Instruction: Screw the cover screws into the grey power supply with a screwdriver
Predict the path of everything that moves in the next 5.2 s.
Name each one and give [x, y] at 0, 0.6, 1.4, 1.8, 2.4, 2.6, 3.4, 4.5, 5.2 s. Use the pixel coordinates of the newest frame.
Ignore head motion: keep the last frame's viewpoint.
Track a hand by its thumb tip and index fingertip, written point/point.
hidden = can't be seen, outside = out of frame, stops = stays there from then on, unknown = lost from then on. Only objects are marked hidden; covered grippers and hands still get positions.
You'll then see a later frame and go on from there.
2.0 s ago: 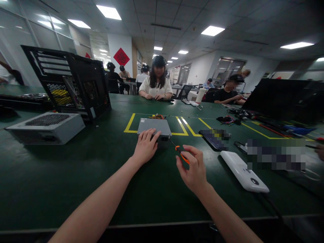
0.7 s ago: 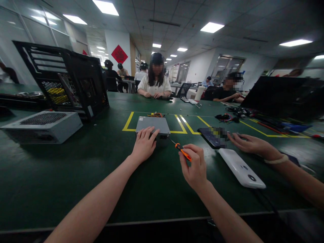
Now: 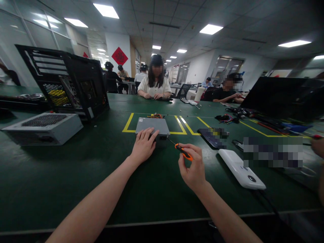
orange and black screwdriver: [181, 150] [180, 151] [175, 155] stops
left hand: [154, 142]/[159, 131] [153, 142]/[159, 131] [151, 146]/[156, 133] [150, 147]/[154, 133] [152, 153]/[160, 142] [154, 153]/[162, 144] [153, 153]/[162, 143] [154, 154]/[159, 143] [154, 154]/[157, 145]
right hand: [181, 156]/[182, 148] [181, 158]/[179, 151] [174, 162]/[173, 159] [173, 161]/[172, 158] [174, 161]/[174, 157] [175, 161]/[175, 156] stops

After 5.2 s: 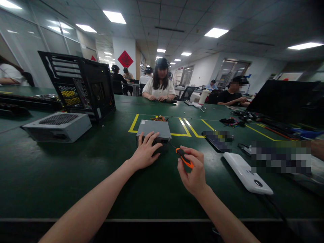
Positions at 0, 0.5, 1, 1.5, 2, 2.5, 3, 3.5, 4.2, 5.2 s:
left hand: [159, 154]/[163, 146] [159, 154]/[163, 147] [159, 154]/[163, 147] [159, 154]/[165, 146] [161, 153]/[169, 144] [161, 153]/[169, 143] unknown

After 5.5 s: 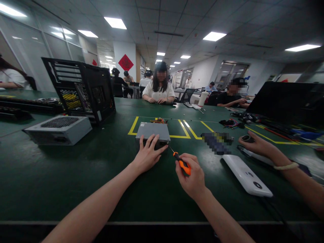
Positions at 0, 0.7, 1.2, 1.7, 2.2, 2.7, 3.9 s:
orange and black screwdriver: [179, 159] [173, 162] [169, 163] stops
left hand: [160, 155]/[168, 145] [160, 156]/[167, 147] [160, 156]/[166, 148] [160, 156]/[165, 148] [156, 154]/[159, 151] [155, 151]/[157, 150] [153, 148]/[159, 144]
right hand: [177, 164]/[179, 158] [174, 170]/[171, 166] [169, 172]/[165, 168] [168, 172]/[165, 169] [169, 172]/[167, 166] [168, 172]/[167, 168] [172, 176]/[165, 172]

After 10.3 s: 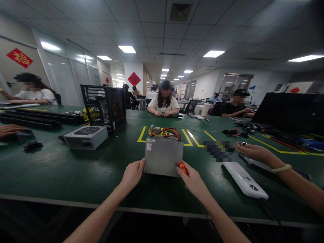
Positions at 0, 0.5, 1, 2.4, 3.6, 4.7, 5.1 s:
grey power supply with coloured cables: [164, 155] [163, 146] [162, 140] stops
orange and black screwdriver: [183, 168] [182, 152] [180, 149] [188, 142] [184, 149] [185, 147] [187, 148]
left hand: [144, 160]/[143, 172] [149, 143]/[148, 152] [148, 141]/[148, 150] [159, 147]/[160, 145] [161, 160]/[164, 159] [166, 162]/[167, 162] [170, 164]/[170, 163]
right hand: [179, 168]/[177, 160] [177, 150]/[176, 147] [176, 144]/[175, 145] [184, 139]/[186, 137] [188, 139]/[182, 148] [197, 137]/[187, 147] [202, 137]/[190, 148]

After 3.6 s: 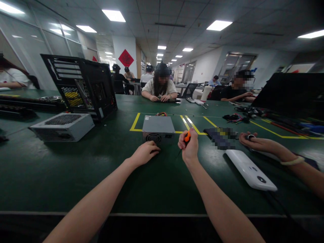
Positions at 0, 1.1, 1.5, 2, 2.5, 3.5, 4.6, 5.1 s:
orange and black screwdriver: [186, 140] [189, 138] [191, 140] [189, 141] [190, 140] [183, 172] [179, 182] [177, 182]
left hand: [157, 152]/[161, 150] [163, 155]/[165, 154] [167, 158]/[168, 157] [168, 157]/[167, 156] [167, 158]/[169, 152] [160, 155]/[161, 154] [160, 155]/[163, 153] [160, 151]/[162, 151]
right hand: [193, 128]/[184, 139] [205, 126]/[191, 138] [214, 126]/[197, 140] [209, 126]/[191, 144] [210, 126]/[193, 142] [187, 170]/[182, 167] [182, 180]/[179, 175] [181, 179]/[177, 175]

